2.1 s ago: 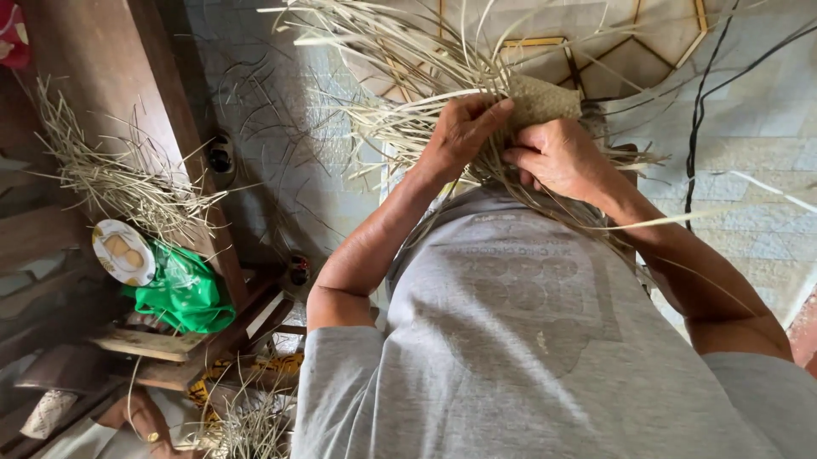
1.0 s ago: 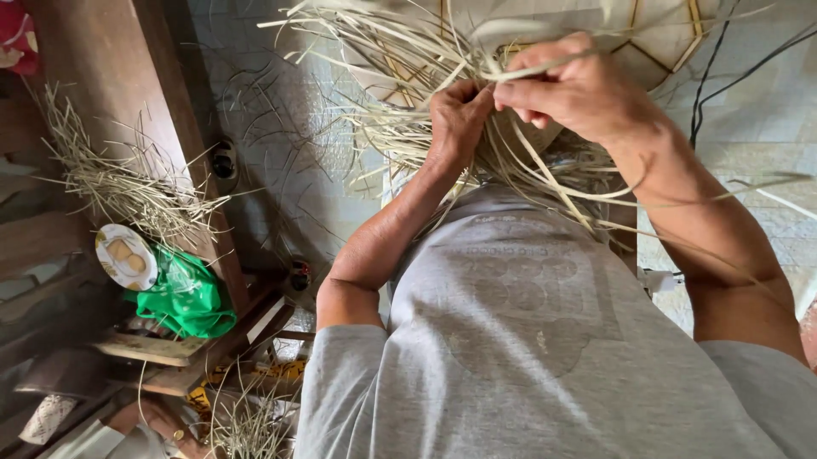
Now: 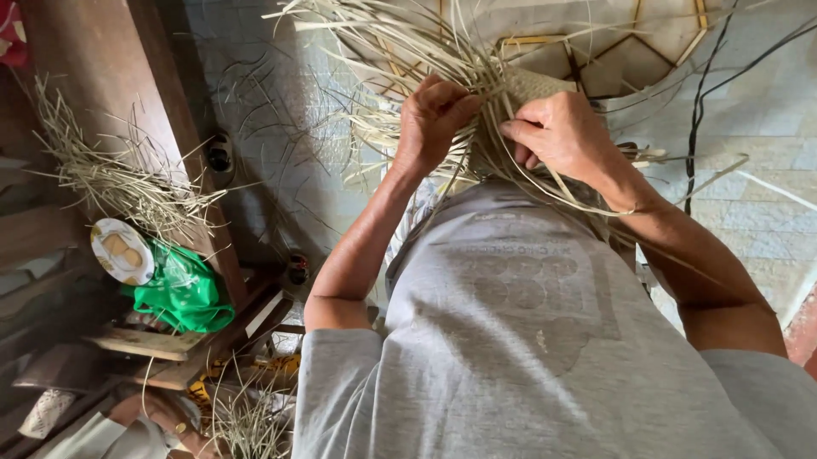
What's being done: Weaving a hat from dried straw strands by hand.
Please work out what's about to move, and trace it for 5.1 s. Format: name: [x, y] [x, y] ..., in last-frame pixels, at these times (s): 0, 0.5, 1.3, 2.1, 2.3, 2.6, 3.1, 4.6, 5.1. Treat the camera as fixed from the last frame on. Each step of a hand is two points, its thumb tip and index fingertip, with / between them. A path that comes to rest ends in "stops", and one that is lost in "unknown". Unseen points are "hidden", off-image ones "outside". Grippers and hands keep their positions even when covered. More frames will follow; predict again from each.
left hand: [479, 101]/[471, 102] [482, 121]/[480, 122] [484, 119]/[493, 112] [490, 112]/[496, 116] [495, 109]/[497, 109] [494, 110]/[500, 103] [495, 116]/[491, 119] [501, 104]/[499, 114] [507, 114]/[500, 121]
right hand: [507, 129]/[512, 150] [504, 129]/[514, 145] [491, 91]/[486, 92] [494, 127]/[493, 121] [514, 101]/[519, 101] [510, 135]/[517, 143] [522, 89]/[494, 89] [514, 136]/[516, 142] [531, 86]/[504, 79]

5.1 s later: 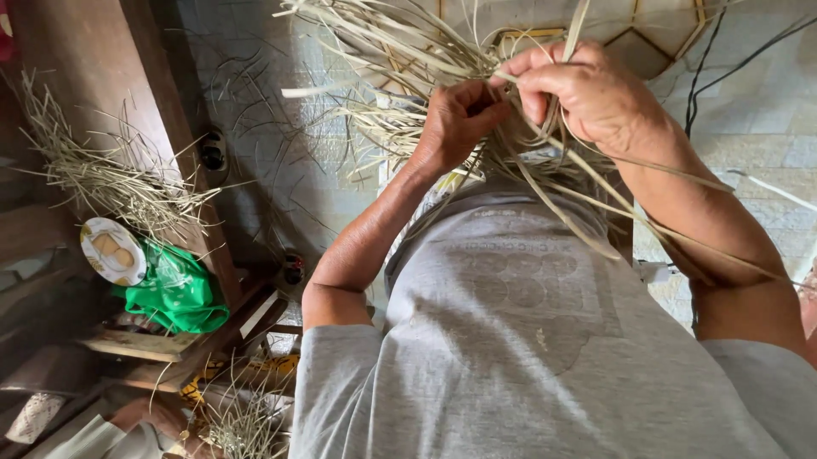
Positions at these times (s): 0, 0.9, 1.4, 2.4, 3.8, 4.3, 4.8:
left hand: [508, 111]/[501, 117] [503, 94]/[502, 104] [505, 104]/[508, 107] [503, 92]/[501, 93] [503, 79]/[500, 88] [500, 73]/[493, 68] [476, 43]/[481, 24]
right hand: [533, 82]/[506, 74] [527, 110]/[524, 111] [530, 121]/[534, 126] [524, 56]/[536, 50] outside/[565, 78] [568, 57]/[545, 50] [514, 143]/[519, 146]

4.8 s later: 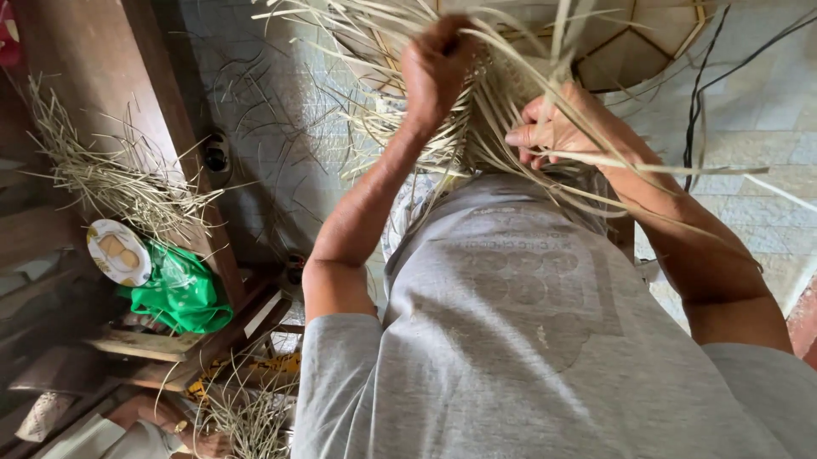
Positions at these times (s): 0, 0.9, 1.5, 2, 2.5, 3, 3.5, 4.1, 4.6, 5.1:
partly woven straw hat with loose strands: [498, 94] [499, 85] [512, 82] [507, 82] [505, 76] [502, 75] [501, 74] [502, 82] [495, 86] [491, 81]
left hand: [473, 40]/[477, 21] [479, 56]/[476, 71] [475, 132]/[524, 99] [514, 139]/[521, 134] [503, 125]/[509, 124] [493, 124]/[497, 124] [492, 125]/[499, 117] [439, 84]/[442, 90] [436, 87]/[436, 80] [449, 66]/[446, 100]
right hand: [511, 140]/[517, 143] [544, 148]/[542, 150] [580, 144]/[586, 123] [561, 148]/[564, 80] [528, 121]/[523, 107] [634, 56]/[624, 79] [595, 76]/[604, 37] [598, 65]/[594, 65] [558, 95]/[552, 87] [540, 97]/[534, 90]

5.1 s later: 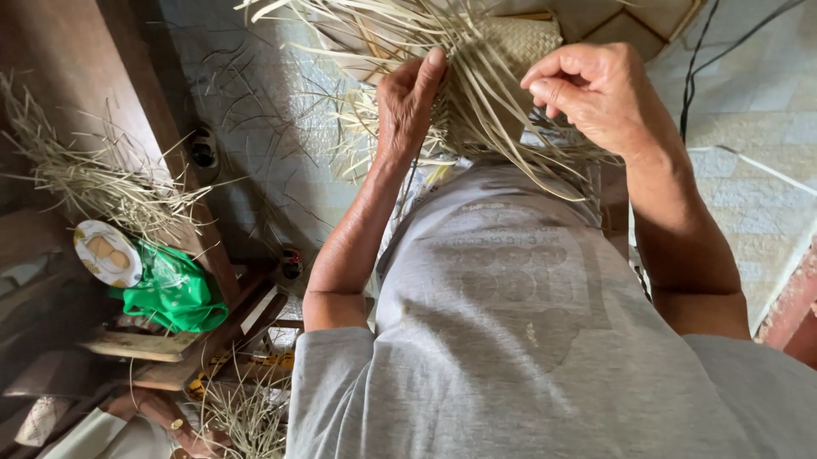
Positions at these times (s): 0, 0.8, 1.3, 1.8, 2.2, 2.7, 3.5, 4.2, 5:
partly woven straw hat with loose strands: [483, 74] [468, 66] [493, 83] [497, 91] [499, 97] [497, 114] [489, 112] [486, 101] [493, 99]
left hand: [439, 60]/[437, 95] [418, 35]/[423, 39] [478, 100]/[461, 103] [493, 91]/[475, 108] [493, 110]/[468, 128] [484, 138]/[472, 146] [484, 108]/[482, 103] [483, 103]/[469, 96] [483, 89]/[479, 89]
right hand: [532, 91]/[526, 83] [566, 91]/[554, 86] [517, 127]/[517, 131] [490, 153]/[490, 155] [513, 158]/[513, 160] [449, 26]/[469, 22] [502, 110]/[480, 93] [494, 91]/[486, 82] [500, 91]/[499, 79]

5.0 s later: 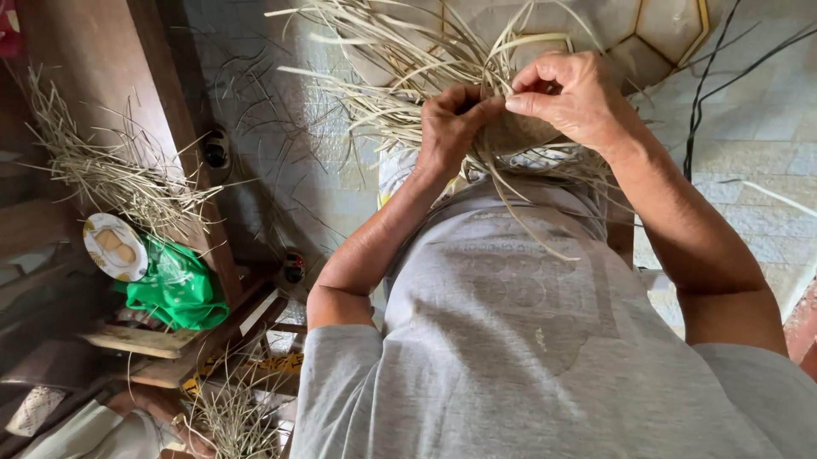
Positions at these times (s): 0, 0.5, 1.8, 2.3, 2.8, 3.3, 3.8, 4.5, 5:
left hand: [495, 105]/[492, 104] [496, 94]/[494, 103] [474, 123]/[481, 121] [486, 125]/[492, 121] [480, 123]/[492, 114] [487, 121]/[494, 118] [493, 120]/[494, 118] [490, 120]/[489, 112] [493, 119]/[494, 109]
right hand: [512, 107]/[512, 95] [463, 261]/[429, 246] [505, 137]/[504, 136] [483, 114]/[473, 107] [489, 101]/[491, 103] [485, 117]/[495, 124] [511, 152]/[510, 150] [511, 141]/[506, 150] [505, 149]/[508, 144]

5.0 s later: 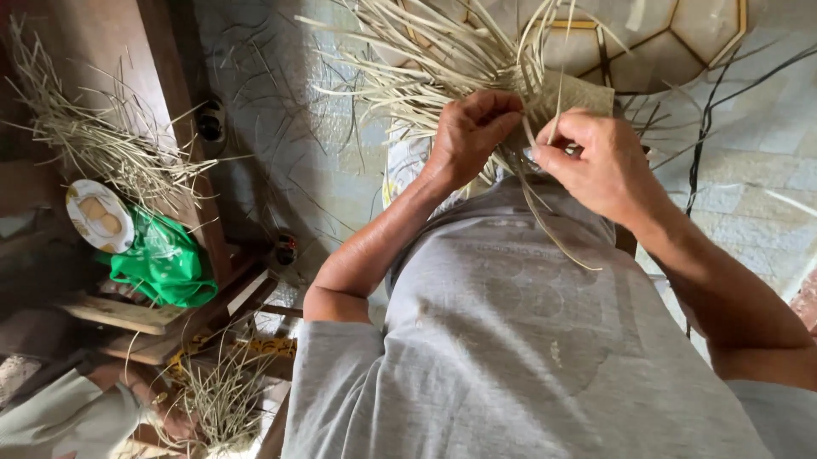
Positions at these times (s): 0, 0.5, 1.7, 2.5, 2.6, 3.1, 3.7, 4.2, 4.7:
right hand: [531, 153]/[534, 148] [555, 118]/[531, 102] [543, 139]/[542, 133] [544, 86]/[544, 76] [534, 99]/[541, 94] [560, 134]/[561, 132] [550, 137]/[548, 140] [547, 100]/[541, 80] [540, 122]/[546, 125]

